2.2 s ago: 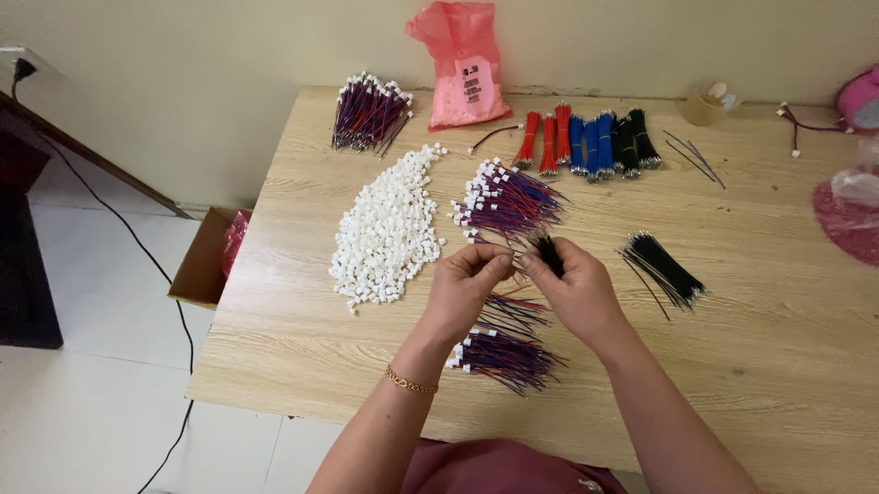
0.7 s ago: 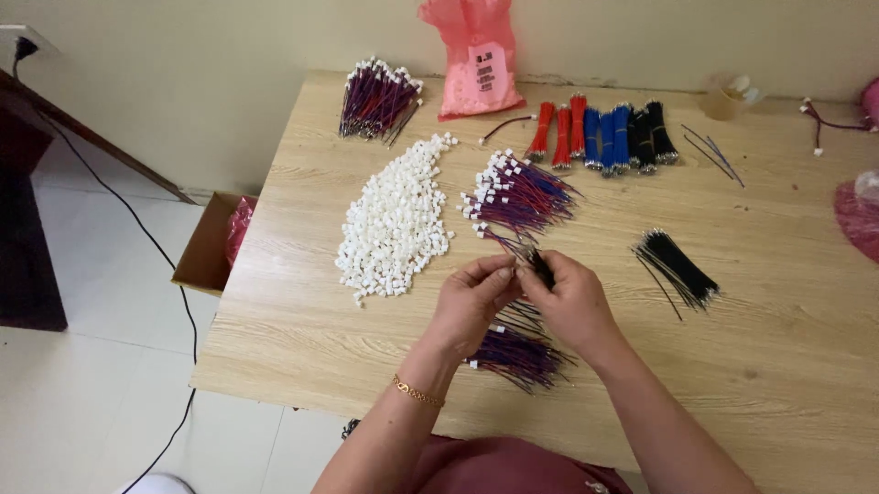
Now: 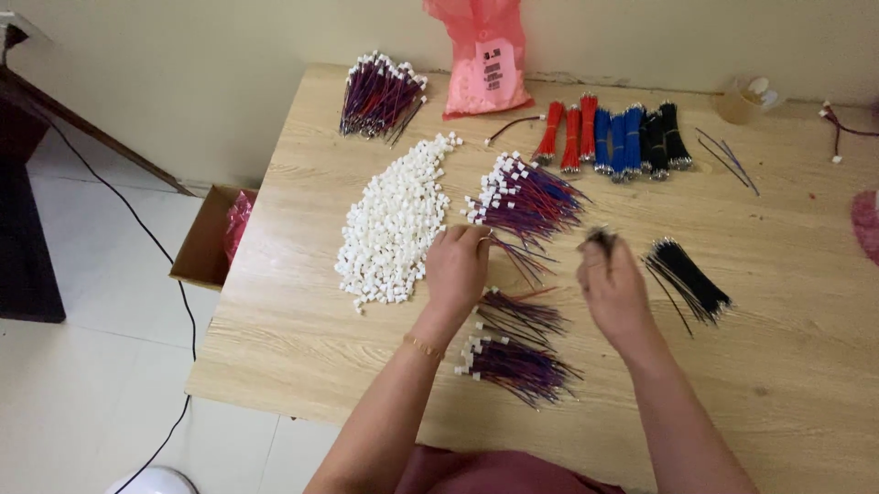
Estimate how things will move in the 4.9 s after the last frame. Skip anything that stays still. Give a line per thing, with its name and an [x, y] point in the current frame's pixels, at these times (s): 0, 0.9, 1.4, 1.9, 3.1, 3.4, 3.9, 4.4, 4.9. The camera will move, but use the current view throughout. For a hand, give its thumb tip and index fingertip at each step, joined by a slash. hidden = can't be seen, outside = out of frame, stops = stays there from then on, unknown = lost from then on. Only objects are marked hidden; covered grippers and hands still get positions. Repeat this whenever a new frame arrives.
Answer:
bundle of black wires: [600, 246] [575, 260] [561, 285] [557, 287] [536, 295] [524, 293] [590, 250] [565, 261] [553, 284]
red and blue wires with white connector: [511, 251] [522, 260] [533, 297] [521, 298] [510, 295] [505, 300] hidden hidden hidden
red and blue wires with white connector: hidden hidden [506, 266] [506, 266] [506, 266] [506, 266] [515, 260] [515, 252] [524, 292]
left hand: [488, 240]/[488, 232] [500, 229]/[507, 224] [520, 282]/[523, 272] [506, 288]/[510, 277] [500, 295]/[499, 274] [501, 298]/[499, 281] [486, 248]/[487, 235] [493, 247]/[497, 241] [516, 280]/[517, 268]
right hand: [593, 241]/[579, 257] [547, 270]/[554, 276] [532, 285]/[538, 296] [527, 287]/[529, 291] [516, 297]/[526, 302] [511, 296]/[515, 294] [582, 246]/[568, 261] [543, 260]/[547, 271] [529, 287]/[528, 282]

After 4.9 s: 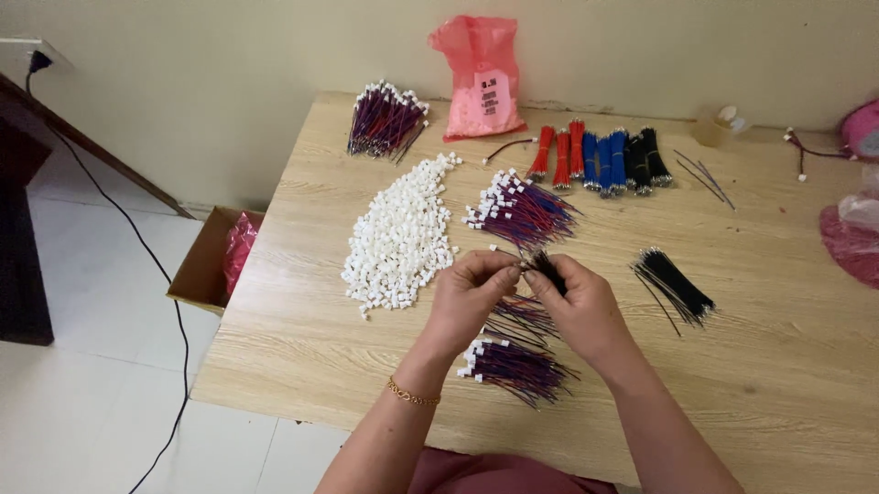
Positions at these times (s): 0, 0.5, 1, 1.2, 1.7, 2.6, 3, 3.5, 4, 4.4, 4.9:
bundle of black wires: [549, 272] [556, 274] [552, 278] [552, 278] [544, 283] [564, 260] [564, 266] [556, 281] stops
red and blue wires with white connector: [510, 254] [510, 254] [510, 254] [510, 254] [510, 254] [520, 259] [519, 262] [525, 281] stops
left hand: [515, 271]/[516, 261] [512, 278]/[517, 267] [506, 278]/[510, 264] [505, 277]/[509, 264] [509, 282]/[512, 271] [498, 254]/[498, 250] [500, 266]/[502, 255] [514, 282]/[515, 275] [512, 279]/[517, 273] stops
right hand: [528, 274]/[527, 271] [532, 279]/[534, 281] [525, 279]/[532, 286] [526, 280]/[536, 282] [521, 280]/[530, 282] [544, 258]/[546, 265] [541, 267]/[543, 269] [532, 280]/[531, 282] [529, 279]/[533, 289] [533, 284]/[540, 292] [533, 283]/[539, 283]

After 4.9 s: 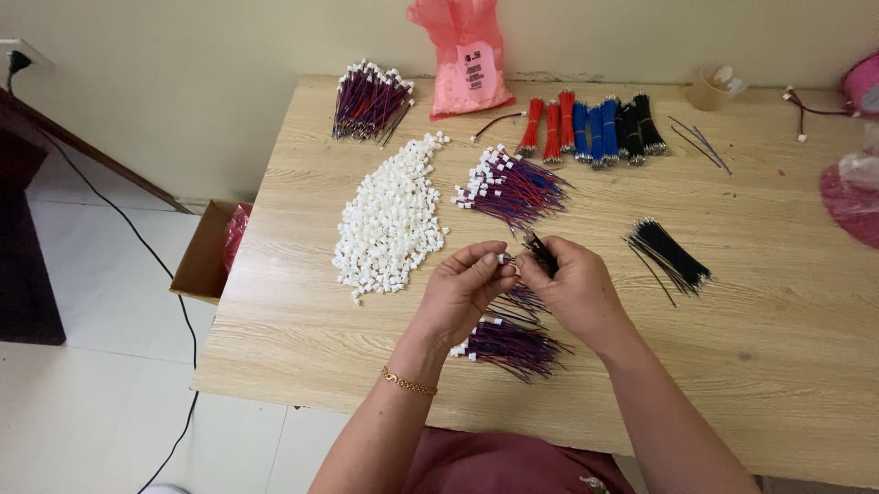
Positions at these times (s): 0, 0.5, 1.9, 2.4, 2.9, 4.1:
bundle of black wires: [543, 257] [538, 256] [549, 213] [533, 246] [544, 241] [534, 256]
red and blue wires with white connector: hidden hidden [511, 189] [510, 240] [517, 242] [508, 259]
left hand: [493, 258]/[503, 247] [497, 260]/[505, 250] [487, 188]/[489, 182] [504, 241]/[506, 236] [505, 245]/[509, 242] [493, 254]/[499, 243]
right hand: [517, 261]/[523, 262] [513, 257]/[522, 262] [539, 216]/[536, 228] [516, 246]/[514, 254] [521, 242]/[520, 248] [521, 259]/[524, 253]

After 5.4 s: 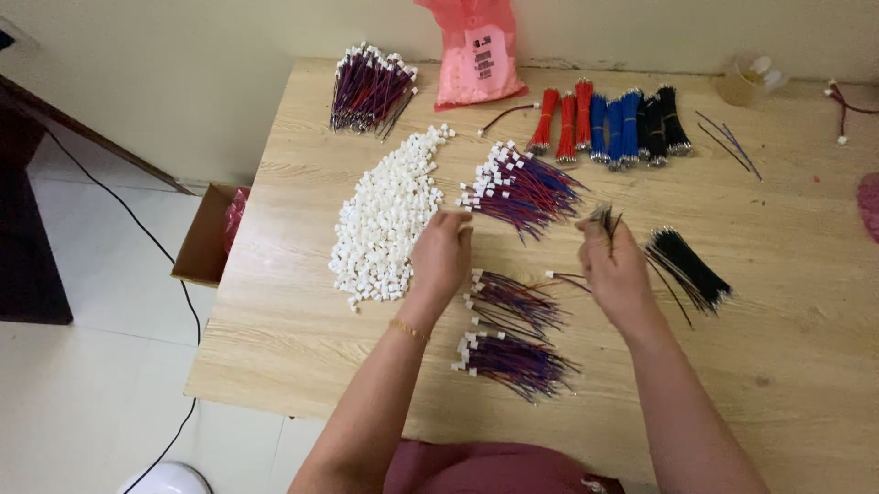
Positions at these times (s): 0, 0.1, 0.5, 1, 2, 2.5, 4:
bundle of black wires: [606, 226] [590, 229] [569, 275] [531, 253] [530, 276] [550, 282] [528, 281]
red and blue wires with white connector: [573, 280] [565, 276] [555, 276] hidden hidden hidden hidden
left hand: [468, 230]/[470, 220] [472, 213]/[472, 199] [480, 210]/[476, 202] [487, 217]/[484, 210] [507, 270]/[512, 258] [502, 272]/[509, 255] [503, 284]/[501, 269]
right hand: [593, 225]/[580, 236] [577, 226]/[566, 239] [560, 296]/[572, 287] [519, 258]/[522, 271] [529, 284]/[524, 290] [524, 282]/[530, 274] [511, 287]/[528, 287]

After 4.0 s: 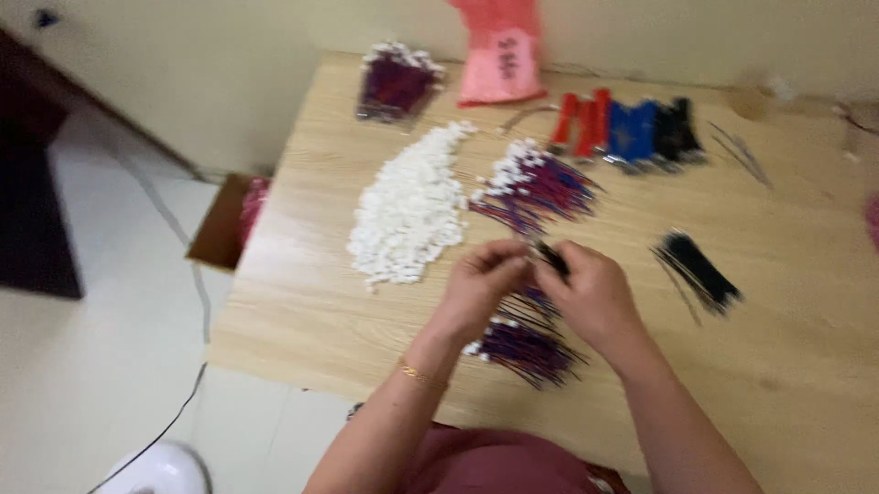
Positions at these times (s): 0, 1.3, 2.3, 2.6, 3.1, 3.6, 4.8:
bundle of black wires: [552, 258] [531, 263] [558, 210] [562, 223] [548, 260] [536, 268] [535, 265]
red and blue wires with white connector: [532, 261] [514, 263] hidden hidden hidden hidden hidden
red and blue wires with white connector: hidden hidden [523, 204] [531, 210] [527, 262] [515, 264] [504, 261]
left hand: [526, 263]/[525, 250] [511, 266]/[510, 256] [498, 208]/[501, 200] [510, 208]/[523, 197] [518, 259]/[524, 256] [499, 263]/[508, 257] [494, 263]/[500, 247]
right hand: [536, 263]/[551, 265] [526, 272]/[530, 259] [551, 215]/[546, 219] [554, 223]/[550, 236] [546, 266]/[540, 279] [513, 269]/[516, 271] [512, 262]/[518, 260]

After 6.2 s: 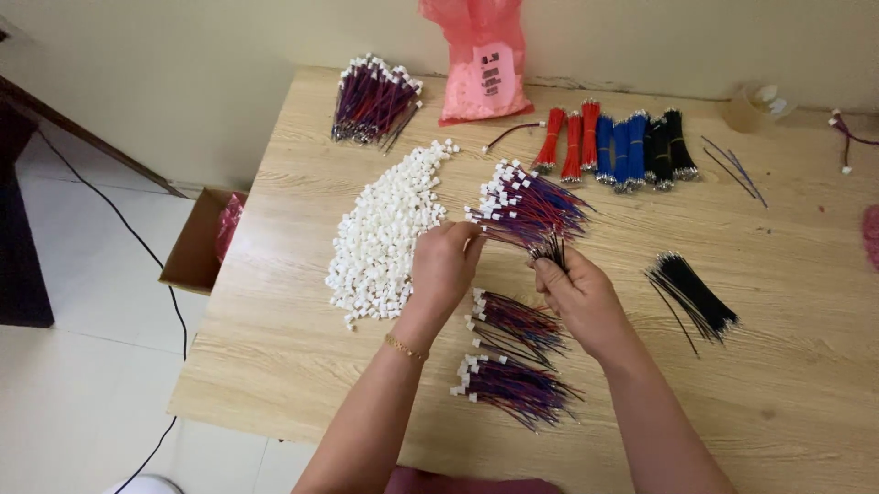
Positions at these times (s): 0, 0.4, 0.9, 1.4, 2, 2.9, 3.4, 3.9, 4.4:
bundle of black wires: [554, 254] [527, 295] [540, 325] [538, 331] [533, 328] [534, 313] [528, 317] [519, 321] [573, 273]
red and blue wires with white connector: [508, 239] [512, 299] [511, 327] [503, 329] [508, 325] [508, 318] [502, 318] [499, 320] hidden
left hand: [484, 239]/[482, 235] [507, 309]/[508, 298] [503, 320]/[507, 314] [485, 314]/[501, 307] [494, 311]/[507, 306] [493, 304]/[500, 301] [491, 308]/[499, 307] [493, 310]/[499, 310] [484, 248]/[483, 231]
right hand: [544, 256]/[539, 277] [522, 308]/[519, 310] [519, 331]/[515, 330] [514, 337]/[521, 332] [515, 335]/[525, 332] [513, 321]/[520, 322] [512, 323]/[516, 324] [508, 325]/[514, 323] [565, 278]/[555, 287]

